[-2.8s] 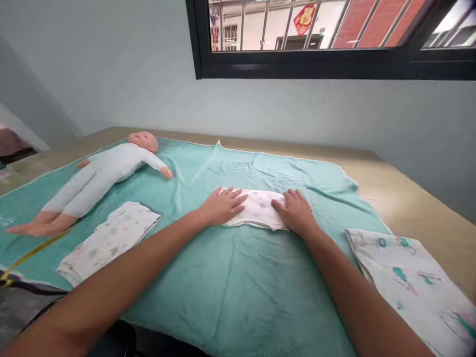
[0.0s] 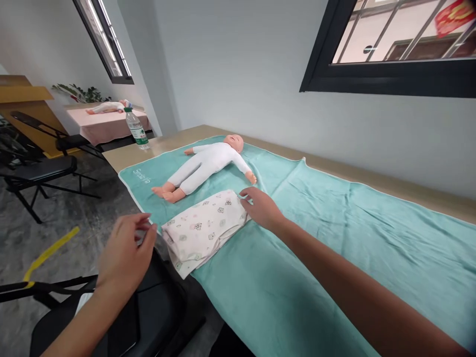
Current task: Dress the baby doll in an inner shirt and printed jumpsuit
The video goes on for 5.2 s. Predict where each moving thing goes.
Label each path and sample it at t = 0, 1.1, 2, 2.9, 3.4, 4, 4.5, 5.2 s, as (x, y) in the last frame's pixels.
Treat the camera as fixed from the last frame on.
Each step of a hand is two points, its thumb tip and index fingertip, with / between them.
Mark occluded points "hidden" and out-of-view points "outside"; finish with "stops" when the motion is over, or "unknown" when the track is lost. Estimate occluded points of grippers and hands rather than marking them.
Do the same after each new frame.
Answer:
white baby shirt with teal print: hidden hidden hidden hidden outside (345, 259) (350, 248) (348, 250)
left hand: (162, 225)/(156, 217) (253, 224)/(253, 202) outside unknown
right hand: (240, 200)/(235, 195) (360, 344)/(335, 284) unknown

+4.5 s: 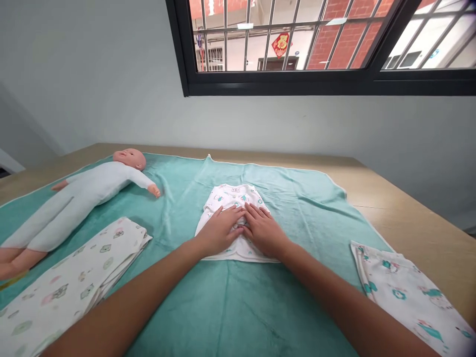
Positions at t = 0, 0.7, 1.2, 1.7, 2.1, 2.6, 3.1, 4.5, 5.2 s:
white baby shirt with teal print: (237, 218) (232, 221) (242, 221) (247, 222) (241, 224) (236, 222) (238, 222) (230, 221) (227, 219)
left hand: (241, 228)/(246, 212) (217, 208)/(219, 198) (230, 217)/(231, 205) (236, 223)/(239, 217) (224, 202)/(225, 203) (183, 189)/(183, 179) (236, 232)/(239, 222) (207, 209)/(211, 207) (222, 221)/(223, 222)
right hand: (240, 226)/(240, 210) (236, 215)/(233, 217) (303, 195)/(316, 187) (251, 208)/(253, 198) (250, 208)/(252, 198) (251, 209)/(251, 202) (252, 209)/(252, 202) (211, 185)/(217, 185) (236, 249)/(247, 243)

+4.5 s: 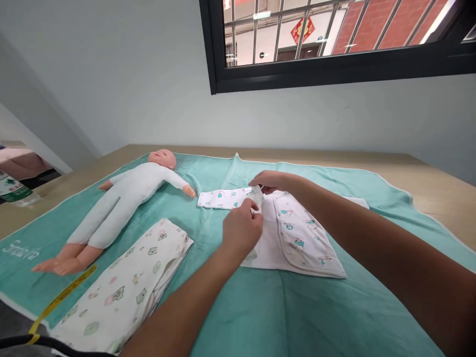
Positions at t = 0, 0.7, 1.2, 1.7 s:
white baby shirt with teal print: (279, 228) (276, 226) (282, 230) (319, 242)
left hand: (253, 215)/(256, 212) (270, 229)/(269, 229) (284, 204)/(277, 206) (329, 188)/(320, 190)
right hand: (250, 187)/(256, 188) (290, 260)/(302, 255) (295, 264)/(301, 263) (375, 239)/(387, 254)

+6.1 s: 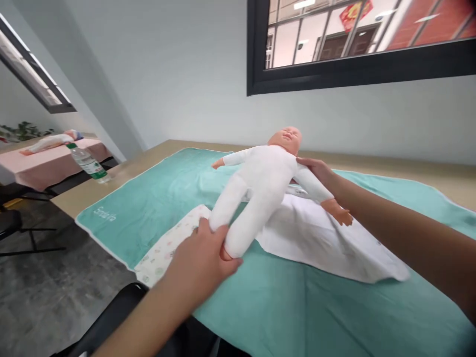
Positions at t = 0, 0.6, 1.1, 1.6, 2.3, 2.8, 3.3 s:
white baby shirt with teal print: (312, 233) (312, 233) (312, 233) (312, 233) (336, 247) (266, 232) (273, 229)
baby doll with white cloth body: (264, 178) (354, 221) (354, 215) (352, 214) (352, 226) (323, 213) hidden
left hand: (237, 258)/(224, 243) (369, 355)/(337, 329) (356, 325)/(328, 307) (312, 279)/(291, 249) (278, 205)/(270, 204) (264, 198)/(265, 201) (260, 192)/(259, 199)

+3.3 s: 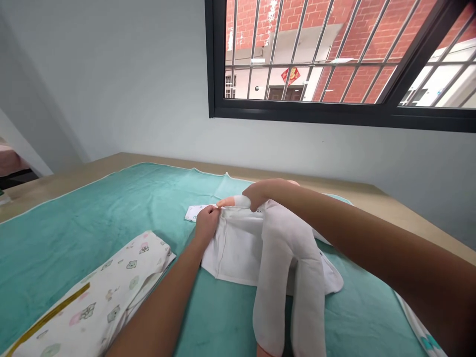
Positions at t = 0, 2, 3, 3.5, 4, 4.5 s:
white baby shirt with teal print: (237, 248) (232, 242) (226, 226) (232, 231) (232, 229) (237, 227)
left hand: (218, 210)/(217, 217) (238, 208)/(238, 215) (241, 226)/(243, 216) (224, 210)/(221, 210) (225, 212)/(229, 206) (218, 207)/(222, 200)

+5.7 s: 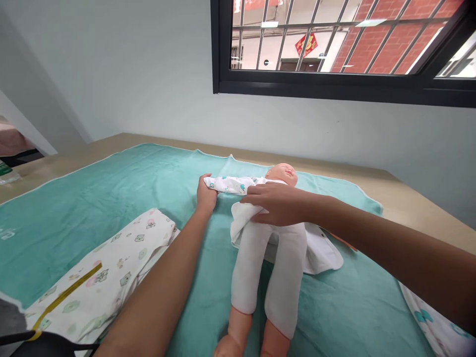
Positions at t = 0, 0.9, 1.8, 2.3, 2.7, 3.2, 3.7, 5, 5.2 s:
white baby shirt with teal print: (244, 210) (260, 214) (266, 229) (267, 200) (318, 235) (335, 233) (344, 240) (294, 210) (290, 202)
baby doll with white cloth body: (275, 228) (275, 228) (275, 228) (279, 234) (269, 230) (266, 224) (266, 228) (272, 231) (269, 230)
left hand: (217, 188)/(212, 175) (236, 193)/(244, 181) (274, 193)/(282, 189) (325, 228)/(329, 224) (296, 203)/(295, 201) (288, 202)/(286, 199) (301, 210)/(293, 198) (296, 187)/(292, 189) (283, 181)/(283, 183)
right hand: (256, 217)/(249, 211) (285, 244)/(272, 249) (334, 245)/(333, 237) (326, 234)/(323, 234) (383, 221)/(378, 233) (399, 220)/(392, 235) (390, 220)/(381, 233) (330, 208)/(322, 217) (294, 232)/(296, 229)

